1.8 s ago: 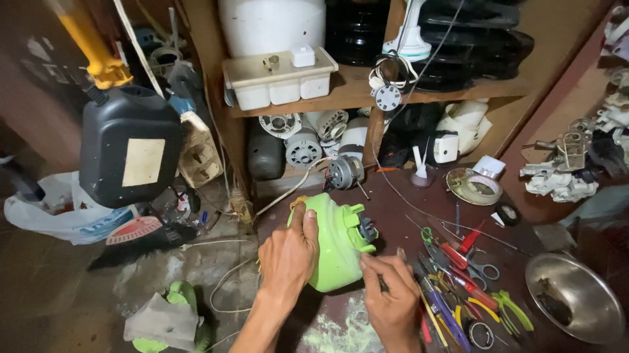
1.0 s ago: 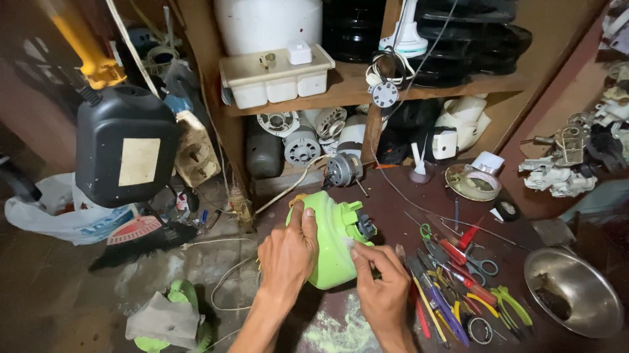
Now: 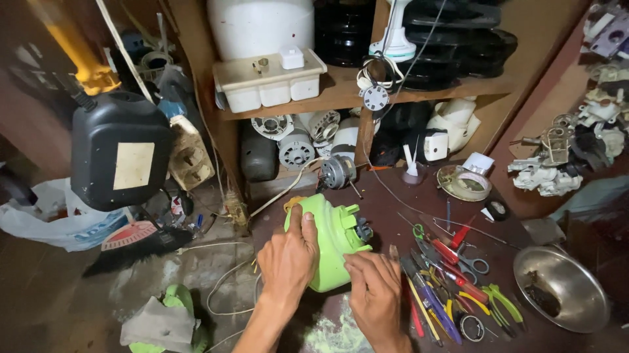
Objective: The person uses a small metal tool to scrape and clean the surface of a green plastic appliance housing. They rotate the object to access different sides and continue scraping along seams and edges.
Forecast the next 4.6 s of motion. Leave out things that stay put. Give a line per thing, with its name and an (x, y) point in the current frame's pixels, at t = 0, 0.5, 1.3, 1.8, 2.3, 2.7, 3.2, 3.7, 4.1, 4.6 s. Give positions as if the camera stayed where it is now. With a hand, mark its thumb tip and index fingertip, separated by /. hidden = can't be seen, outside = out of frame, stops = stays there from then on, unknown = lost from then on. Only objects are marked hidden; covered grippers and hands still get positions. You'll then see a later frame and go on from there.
small metal scraper blade: (345, 260) (356, 253) (346, 246) (350, 255) (346, 259) (356, 252) (348, 255) (353, 256) (348, 253) (353, 254)
left hand: (308, 219)/(298, 205) (304, 216)/(293, 204) (304, 216)/(295, 206) (305, 218)/(296, 206) (304, 217)/(294, 204) (301, 216)/(293, 204) (297, 214)/(291, 203) (295, 214)/(288, 204) stops
right hand: (350, 265)/(345, 258) (361, 265)/(360, 252) (350, 257)/(349, 245) (353, 265)/(354, 255) (347, 262)/(347, 254) (361, 263)/(362, 253) (353, 267)/(352, 259) (358, 265)/(357, 256) (349, 259)/(348, 253) (358, 262)/(356, 255)

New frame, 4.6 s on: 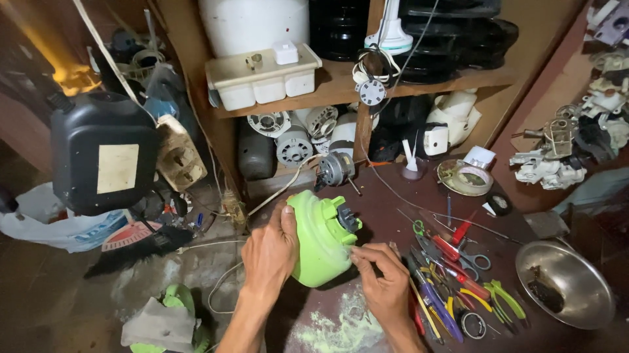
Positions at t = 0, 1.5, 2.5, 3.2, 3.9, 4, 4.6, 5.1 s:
right hand: (355, 259)/(353, 252) (347, 255)/(346, 250) (346, 253)/(346, 248) (343, 252)/(342, 246) (346, 252)/(344, 246) (344, 252)/(343, 246) (345, 249)/(342, 245) (344, 260)/(340, 257)

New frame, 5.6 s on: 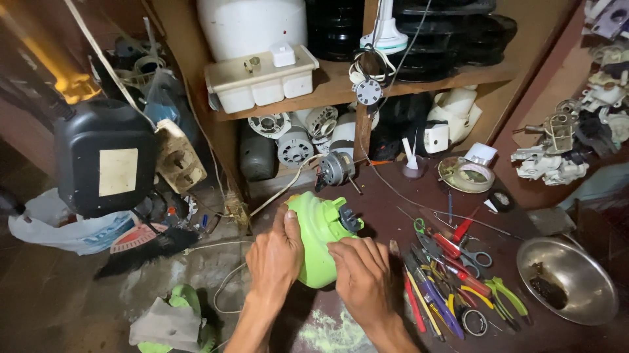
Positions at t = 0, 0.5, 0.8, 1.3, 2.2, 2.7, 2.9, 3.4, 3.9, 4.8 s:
green plastic appliance housing: (318, 239) (320, 240) (317, 240) (319, 241) (321, 242) (321, 242) (322, 244) (327, 246) (327, 251) (322, 274)
small metal scraper blade: (344, 253) (351, 252) (341, 248) (343, 252) (348, 260) (350, 258) (353, 262) (356, 276) (373, 291) hidden
left hand: (290, 216)/(287, 205) (284, 217)/(282, 208) (281, 217)/(281, 209) (282, 218)/(280, 209) (285, 220)/(281, 209) (286, 222)/(281, 210) (289, 225)/(283, 210) (306, 230)/(295, 212) (310, 242)/(291, 220) (307, 272)/(278, 260)
right hand: (334, 252)/(330, 247) (356, 259)/(354, 254) (345, 254)/(341, 248) (348, 258)/(345, 253) (360, 262)/(349, 262) (361, 265)/(355, 259) (365, 267)/(358, 265) (373, 278)/(358, 278) (395, 298)/(378, 291) (415, 306)/(412, 298)

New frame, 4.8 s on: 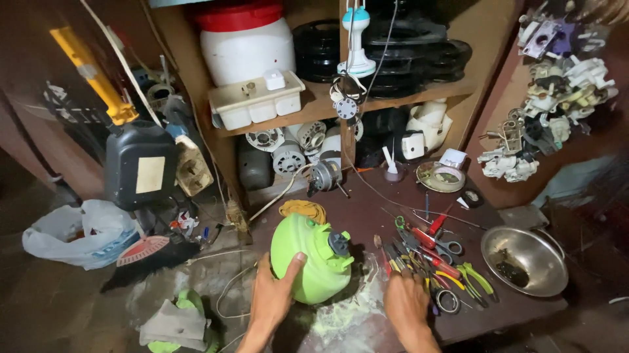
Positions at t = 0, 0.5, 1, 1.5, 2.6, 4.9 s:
green plastic appliance housing: (311, 259) (307, 258) (308, 257) (306, 259) (299, 263) (274, 296)
red toothbrush: (384, 261) (376, 274) (363, 293) (375, 285) (381, 287) (388, 276)
left hand: (298, 255)/(274, 251) (294, 253)/(281, 254) (292, 250)/(284, 252) (285, 254)/(270, 258) (269, 264)/(277, 266) (317, 123)/(317, 128)
right hand: (397, 290)/(394, 284) (398, 298)/(389, 296) (373, 310)/(371, 301) (382, 301)/(378, 296) (395, 309)/(393, 300) (377, 341)/(368, 338)

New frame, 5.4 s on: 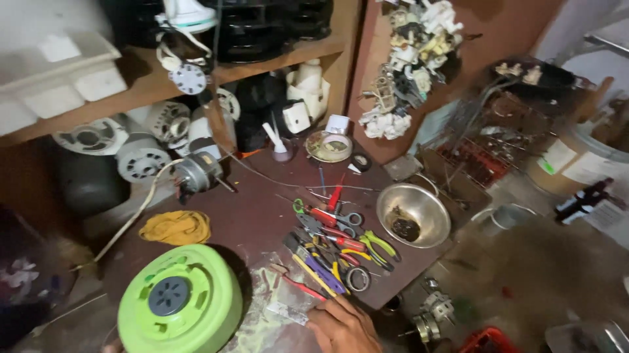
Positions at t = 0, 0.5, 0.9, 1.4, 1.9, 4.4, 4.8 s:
green plastic appliance housing: (181, 302) (190, 311) (206, 310) (207, 312) hidden hidden (217, 316)
left hand: (198, 221)/(201, 220) outside/(138, 346) (149, 350)/outside (171, 343)/(167, 338) unknown
right hand: (314, 323)/(310, 316) (316, 331)/(311, 328) (321, 325)/(315, 322) (320, 324)/(316, 315) (321, 329)/(315, 315) (323, 340)/(316, 312) (322, 332)/(318, 316)

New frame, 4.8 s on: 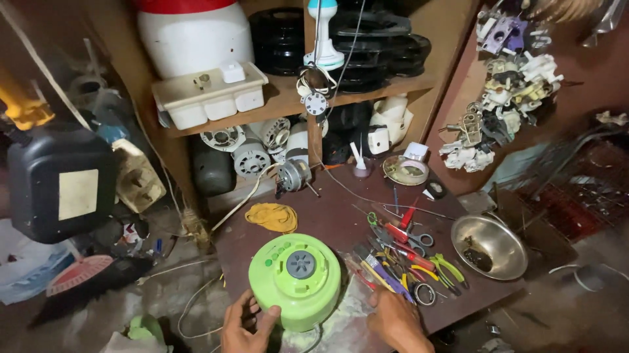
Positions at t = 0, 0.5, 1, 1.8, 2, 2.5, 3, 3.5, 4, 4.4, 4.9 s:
left hand: (276, 305)/(251, 290) (284, 311)/(247, 284) (310, 320)/(249, 284) (322, 303)/(247, 288) (322, 299)/(246, 289) (323, 300)/(245, 288) (322, 298)/(247, 288) (330, 296)/(248, 290) (331, 297)/(248, 290) (325, 296)/(248, 291) (319, 297)/(249, 290)
right hand: (375, 318)/(372, 306) (376, 313)/(369, 305) (347, 302)/(339, 291) (341, 301)/(328, 296) (343, 297)/(330, 293) (342, 294)/(329, 291) (345, 298)/(337, 292) (338, 317)/(336, 307) (336, 320)/(336, 312) (335, 319)/(331, 310) (331, 318)/(325, 310)

